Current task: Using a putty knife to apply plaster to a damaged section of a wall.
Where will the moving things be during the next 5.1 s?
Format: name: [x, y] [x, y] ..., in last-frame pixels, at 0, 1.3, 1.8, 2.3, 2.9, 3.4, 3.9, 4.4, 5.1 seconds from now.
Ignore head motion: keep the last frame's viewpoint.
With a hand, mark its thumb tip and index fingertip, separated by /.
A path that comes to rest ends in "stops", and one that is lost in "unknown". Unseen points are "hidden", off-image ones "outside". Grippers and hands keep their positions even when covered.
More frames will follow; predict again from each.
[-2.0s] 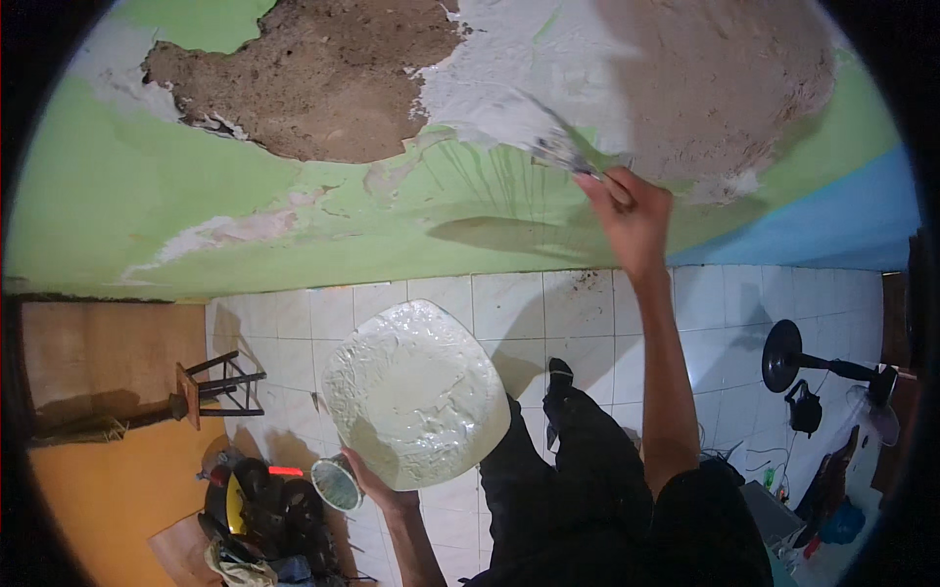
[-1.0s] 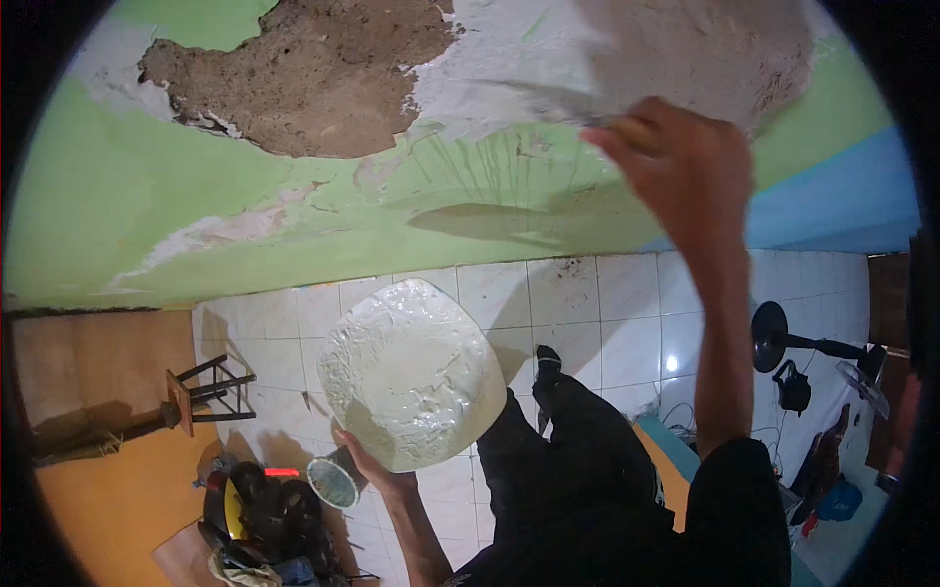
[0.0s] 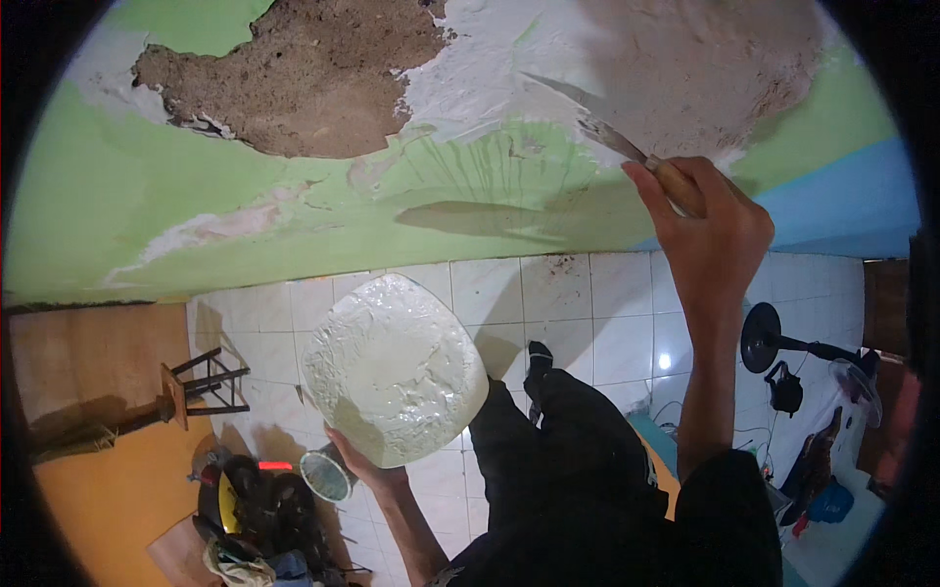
white square plate of plaster: [394, 370] [358, 431] [354, 442] [337, 445] [319, 448] [318, 447] [305, 497] [294, 502] [275, 417]
putty knife with wooden handle: [634, 153] [577, 141] [443, 230] [461, 140] [480, 173] [437, 129] [440, 175] [446, 195] [461, 125]
left hand: [330, 434]/[339, 402] [306, 510]/[316, 467] [303, 518]/[311, 478] [293, 516]/[300, 478] [277, 517]/[283, 481] [275, 517]/[277, 480] [280, 568]/[279, 528] [271, 570]/[270, 527] [241, 492]/[247, 457]
right hand: [623, 172]/[648, 174] [595, 189]/[614, 203] [453, 252]/[447, 283] [458, 157]/[460, 189] [483, 195]/[499, 236] [432, 152]/[424, 200] [446, 223]/[434, 268] [441, 241]/[477, 222] [448, 169]/[478, 146]

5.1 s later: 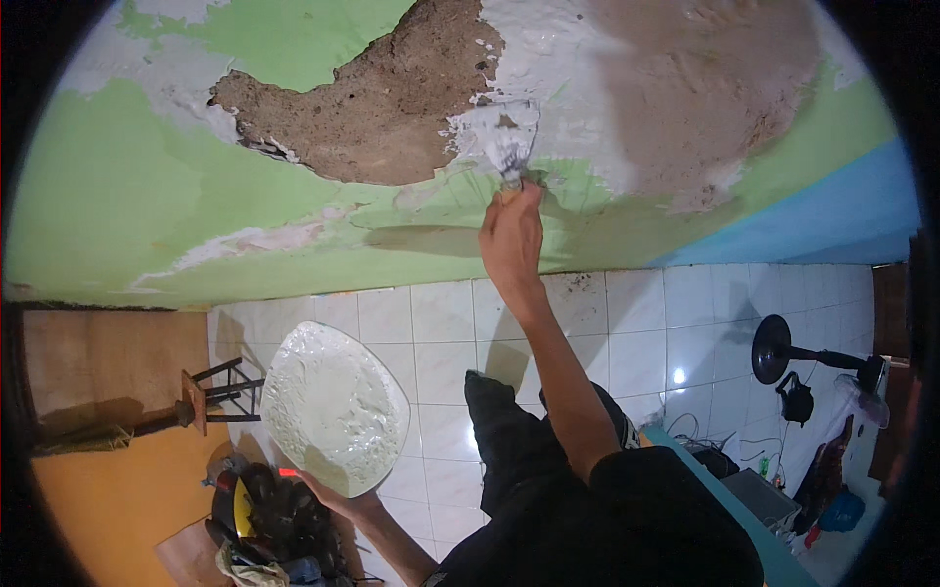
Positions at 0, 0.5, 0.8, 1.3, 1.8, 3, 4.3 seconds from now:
white square plate of plaster: [335, 408] [351, 389] [362, 382] [361, 391] [363, 423] [426, 401] [404, 400]
putty knife with wooden handle: [510, 170] [491, 205] [511, 168] [513, 171] [466, 412] [543, 360] [595, 219]
left hand: [300, 475]/[304, 445] [308, 450]/[316, 422] [319, 440]/[325, 414] [321, 456]/[324, 426] [312, 485]/[323, 452] [352, 477]/[367, 426] [341, 472]/[353, 431]
right hand: [499, 204]/[523, 187] [503, 224]/[499, 218] [516, 186]/[514, 192] [514, 192]/[509, 202] [482, 414]/[490, 404] [568, 388]/[562, 379] [617, 245]/[598, 252]

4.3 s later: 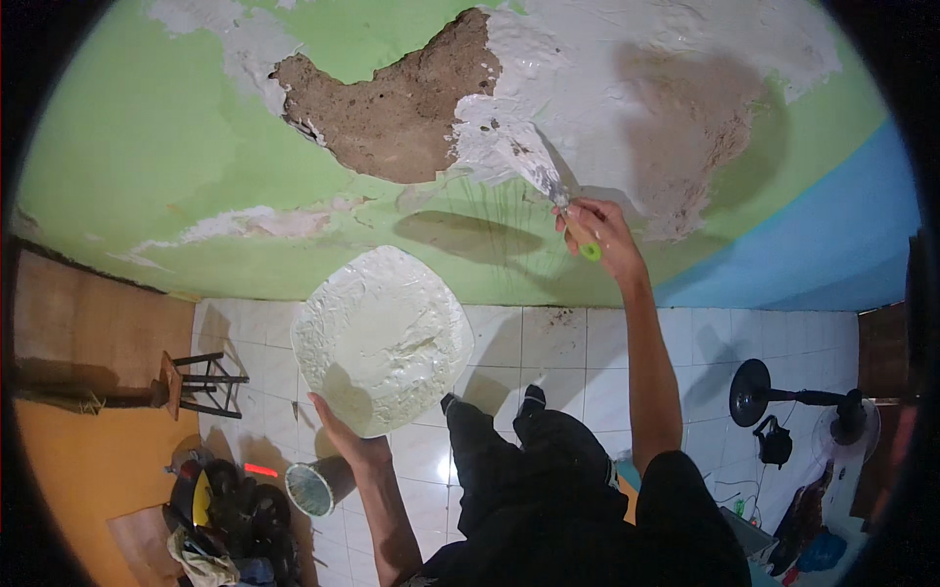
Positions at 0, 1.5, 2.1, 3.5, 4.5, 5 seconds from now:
white square plate of plaster: [382, 340] [341, 366] [326, 392] [328, 441] [322, 417] [325, 405]
putty knife with wooden handle: [552, 189] [426, 195] [461, 174] [456, 203] [436, 159] [422, 151]
left hand: [312, 397]/[331, 368] [299, 426]/[306, 399] [288, 456]/[293, 430] [304, 503]/[304, 478] [292, 482]/[292, 457] [298, 467]/[295, 443]
right hand: [569, 208]/[556, 218] [442, 206]/[418, 229] [457, 190]/[423, 213] [452, 212]/[410, 229] [439, 172]/[389, 200] [439, 165]/[385, 201]

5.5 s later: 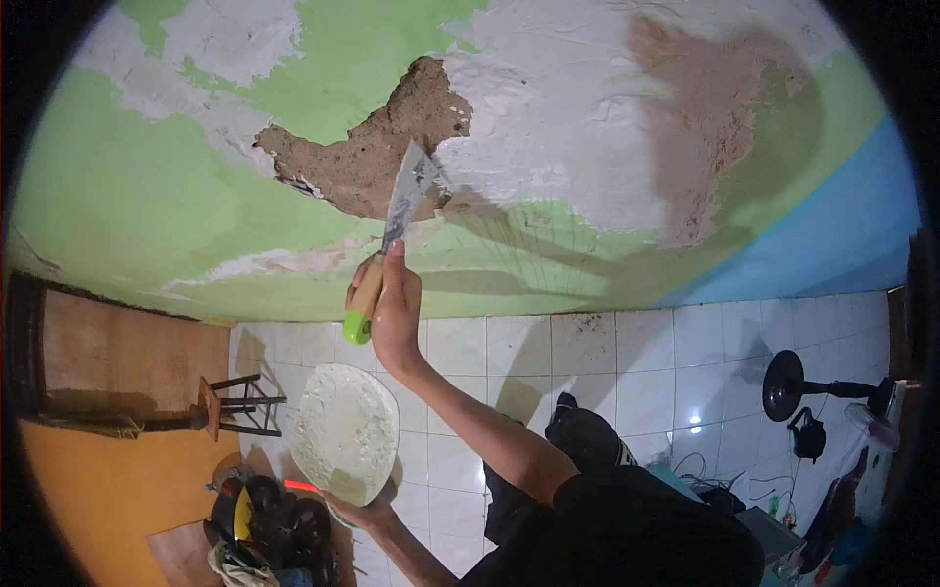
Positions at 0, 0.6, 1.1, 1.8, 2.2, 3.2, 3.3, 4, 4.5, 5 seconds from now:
white square plate of plaster: [345, 434] [349, 426] [336, 427] [345, 420] [343, 418] [345, 402] [333, 407] [283, 412] [310, 403] [373, 382]
putty knife with wooden handle: [394, 230] [423, 205] [528, 209] [597, 153] [656, 117] [644, 93] [583, 136] [502, 207] [530, 242] [594, 234]
left hand: [328, 486]/[322, 470] [329, 487]/[325, 465] [310, 489]/[316, 462] [315, 480]/[320, 456] [311, 477]/[317, 453] [303, 465]/[311, 435] [292, 465]/[301, 436] [243, 461]/[257, 436] [267, 459]/[278, 433] [335, 457]/[339, 432]
right hand: [410, 246]/[367, 285] [420, 226]/[380, 262] [522, 238]/[532, 247] [610, 176]/[648, 179] [674, 148]/[718, 139] [647, 149]/[707, 146] [601, 177]/[647, 180] [498, 243]/[524, 262] [532, 269]/[522, 282] [607, 254]/[606, 248]

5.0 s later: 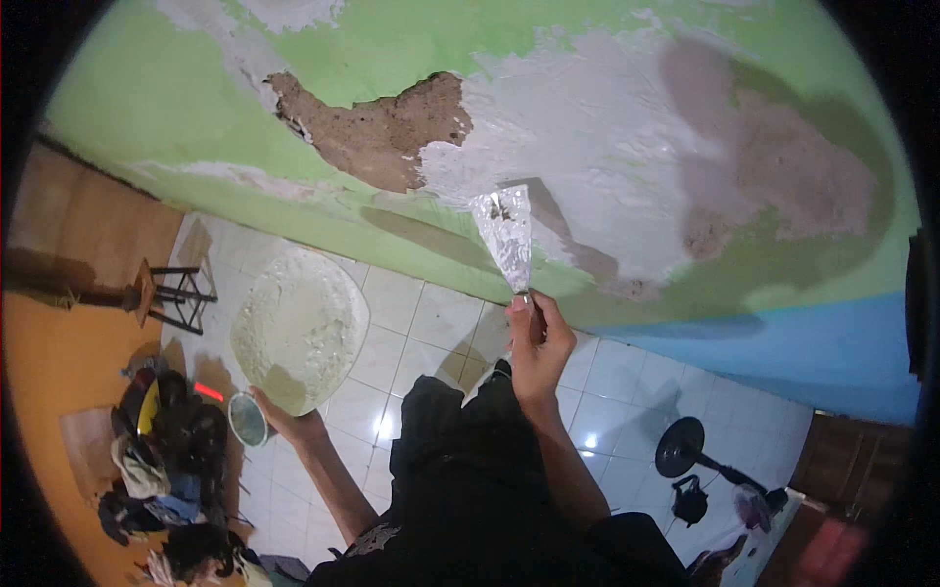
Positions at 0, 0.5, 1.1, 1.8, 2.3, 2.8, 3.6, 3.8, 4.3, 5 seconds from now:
white square plate of plaster: [300, 330] [295, 334] [246, 346] [248, 333] [256, 329] [244, 350] [275, 360] [274, 368] [247, 362] [237, 375]
putty knife with wooden handle: [517, 279] [459, 313] [327, 392] [286, 384] [312, 378] [280, 410] [290, 411] [295, 419] [306, 431] [285, 428]
left hand: [253, 389]/[260, 366] [246, 391]/[259, 368] [204, 395]/[222, 368] [198, 377]/[219, 353] [203, 367]/[228, 344] [201, 389]/[225, 366] [224, 407]/[249, 381] [221, 415]/[245, 389] [207, 412]/[228, 388] [205, 426]/[228, 401]
right hand: [520, 301]/[523, 294] [471, 337]/[479, 312] [346, 409]/[327, 385] [299, 407]/[298, 383] [319, 406]/[324, 383] [294, 429]/[288, 409] [301, 431]/[303, 413] [308, 441]/[309, 423] [320, 453]/[317, 433] [299, 447]/[294, 432]

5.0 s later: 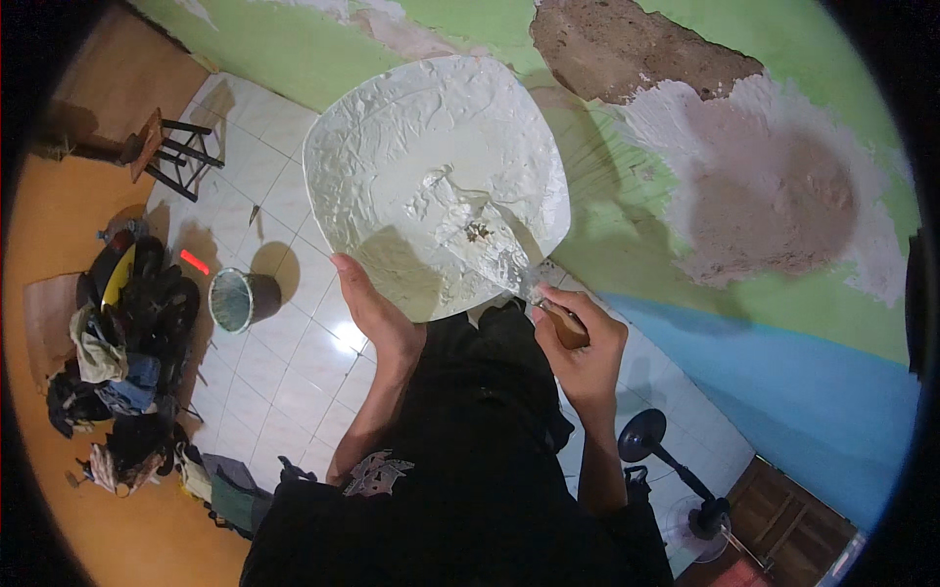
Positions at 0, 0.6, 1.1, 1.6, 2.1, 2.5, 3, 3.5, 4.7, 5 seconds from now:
white square plate of plaster: [435, 186] [454, 171] [464, 149] [474, 128] [476, 112] [431, 51] [386, 48] [364, 34] [312, 35] [322, 30]
putty knife with wooden handle: [520, 285] [540, 258] [572, 232] [582, 214] [585, 181] [564, 97] [569, 57] [585, 77] [565, 78] [583, 66]
left hand: [330, 261]/[368, 232] [354, 234]/[383, 211] [364, 201]/[389, 183] [371, 180]/[394, 163] [376, 154]/[400, 144] [339, 56]/[366, 61] [325, 18]/[342, 36] [303, 18]/[344, 23] [269, 64]/[262, 46] [259, 45]/[271, 35]
right hand: [540, 316]/[548, 292] [554, 291]/[560, 269] [582, 272]/[586, 248] [592, 246]/[595, 229] [595, 216]/[609, 199] [549, 107]/[566, 102] [563, 62]/[550, 53] [572, 77]/[556, 64] [557, 83]/[536, 75] [572, 67]/[549, 58]

